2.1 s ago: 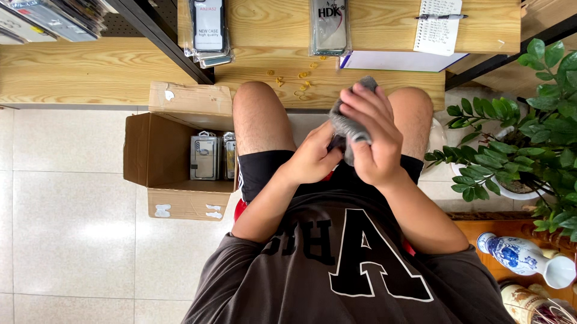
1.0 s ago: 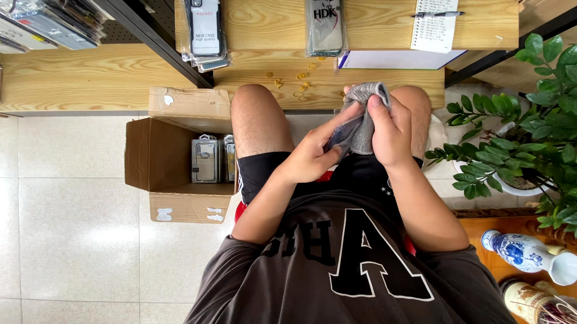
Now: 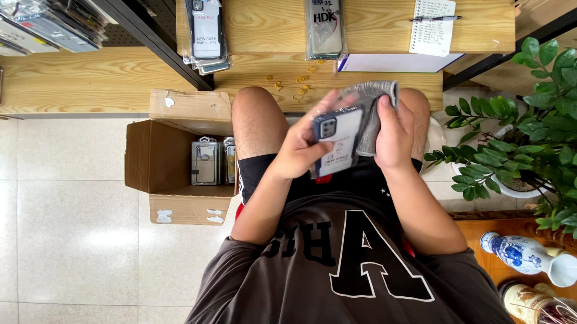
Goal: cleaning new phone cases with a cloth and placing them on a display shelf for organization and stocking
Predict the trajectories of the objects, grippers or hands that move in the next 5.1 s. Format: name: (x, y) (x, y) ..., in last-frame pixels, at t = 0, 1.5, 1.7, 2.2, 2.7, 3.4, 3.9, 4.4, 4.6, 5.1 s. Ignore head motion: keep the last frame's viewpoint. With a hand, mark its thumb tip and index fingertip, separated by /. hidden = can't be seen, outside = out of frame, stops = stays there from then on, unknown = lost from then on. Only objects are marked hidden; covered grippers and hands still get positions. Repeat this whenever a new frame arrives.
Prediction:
gray cleaning cloth: (371, 112) (342, 88) (365, 64) (313, 145) (346, 101) (393, 89) (348, 107) (381, 107) (337, 104) (349, 115)
bagged navy-edged phone case with red handwriting: (337, 140) (331, 148) (341, 122) (307, 105) (327, 111) (334, 129) (334, 139) (336, 131) (337, 133) (339, 138)
left hand: (334, 145)/(333, 93) (320, 121)/(345, 114) (316, 111)/(350, 106) (274, 105)/(315, 93) (313, 137)/(342, 118) (327, 139)/(329, 92) (335, 150)/(338, 107) (328, 144)/(328, 84) (327, 145)/(333, 110) (332, 147)/(350, 112)
right hand: (383, 95)/(368, 96) (324, 112)/(318, 79) (373, 76)/(366, 63) (303, 188)/(289, 165) (315, 143)/(311, 107) (411, 95)/(400, 67) (348, 119)/(334, 87) (384, 119)/(378, 83) (311, 149)/(303, 117) (351, 107)/(334, 86)

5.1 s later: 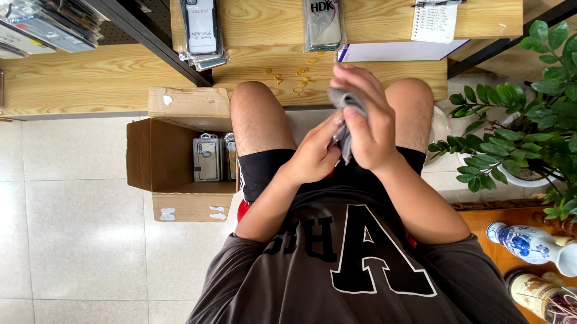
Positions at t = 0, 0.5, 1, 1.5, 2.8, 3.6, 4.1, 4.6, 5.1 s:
gray cleaning cloth: (347, 112) (373, 105) (342, 137) (348, 102) (312, 144) (374, 85) (323, 124) (381, 82) (351, 124)
bagged navy-edged phone case with red handwriting: (339, 135) (322, 130) (299, 111) (331, 114) (316, 102) (337, 123) (320, 100) (343, 131) (311, 113)
left hand: (332, 144)/(349, 108) (313, 121)/(305, 74) (275, 96)/(269, 87) (335, 120)/(329, 89) (273, 102)/(304, 79) (324, 130)/(323, 87) (281, 115)/(317, 91) (340, 155)/(330, 101) (310, 104)/(313, 71)
right hand: (349, 104)/(332, 83) (396, 92)/(375, 74) (344, 133)/(343, 108) (355, 101)/(356, 69) (316, 191)/(298, 161) (382, 90)/(369, 58) (312, 170)/(299, 139) (377, 88)/(364, 51) (366, 109)/(343, 94)

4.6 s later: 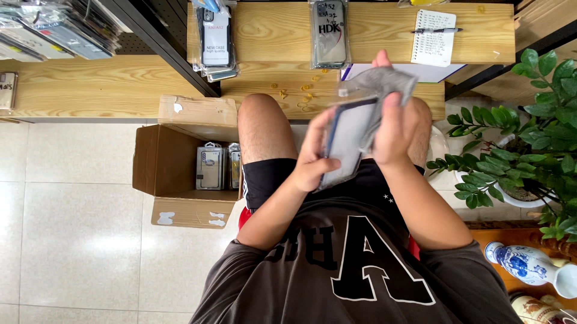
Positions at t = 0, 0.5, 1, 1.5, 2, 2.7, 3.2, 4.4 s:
gray cleaning cloth: (383, 95) (354, 132) (361, 78) (330, 144) (347, 153) hidden hidden (329, 149)
bagged navy-edged phone case with red handwriting: (346, 140) (317, 122) (329, 140) (323, 112) (315, 113) (338, 135) (333, 114) (325, 29)
left hand: (342, 163)/(334, 112) (316, 113)/(319, 83) (308, 122)/(340, 116) (297, 125)/(325, 105) (292, 122)/(316, 74) (313, 151)/(327, 114) (311, 102)/(324, 96) (314, 19)/(311, 14)
right hand: (380, 99)/(368, 66) (369, 118)/(348, 105) (336, 138)/(331, 93) (308, 186)/(296, 165) (356, 136)/(353, 130) (345, 145)/(336, 149) (350, 138)/(341, 144) (341, 140)/(334, 143)

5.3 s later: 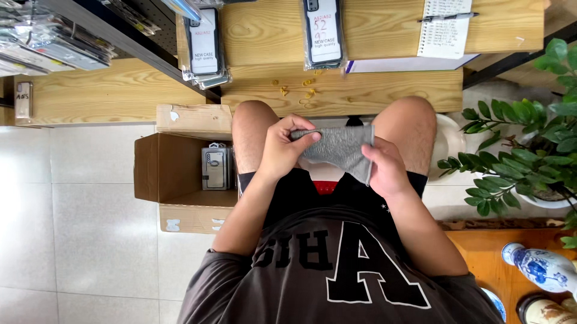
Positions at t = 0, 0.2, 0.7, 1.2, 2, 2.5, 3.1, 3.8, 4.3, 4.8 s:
gray cleaning cloth: (335, 151) (332, 164) (334, 149) (335, 151) (339, 158) (350, 151) (335, 130) (315, 133) (317, 176) (368, 144)
black-edged phone case in zip bag: (203, 42) (203, 42) (205, 43) (210, 60) (317, 80) (327, 91) (319, 112) (306, 118) (306, 128) (329, 105)
left hand: (321, 138)/(315, 129) (320, 137)/(316, 126) (205, 67)/(194, 84) (214, 87)/(208, 94) (314, 142)/(295, 102) (315, 150)/(302, 111) (307, 182)/(322, 132) (281, 161)/(329, 140) (298, 151)/(286, 102) (319, 141)/(307, 104)
right hand: (357, 147)/(351, 144) (342, 155)/(339, 147) (337, 133)/(341, 136) (332, 137)/(334, 141) (330, 140)/(333, 143) (345, 135)/(349, 133) (316, 174)/(323, 138) (295, 192)/(290, 147) (308, 203)/(296, 184) (364, 157)/(365, 126)

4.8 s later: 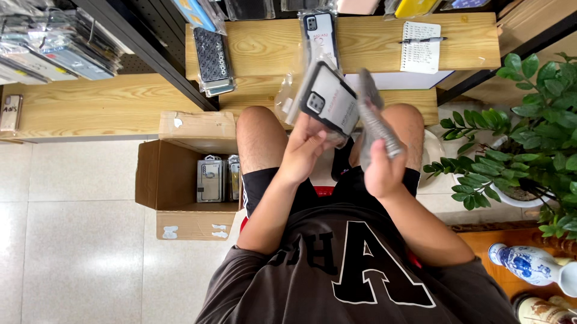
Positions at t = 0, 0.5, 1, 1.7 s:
gray cleaning cloth: (374, 121) (328, 121) (324, 117) (333, 127)
black-edged phone case in zip bag: (332, 101) (309, 112) (300, 137) hidden
left hand: (323, 132)/(312, 101) (303, 140)/(305, 103) (289, 147)/(322, 118) (336, 149)/(337, 118)
right hand: (372, 130)/(369, 108) (312, 164)/(308, 130) (309, 157)/(301, 125) (316, 163)/(303, 131)

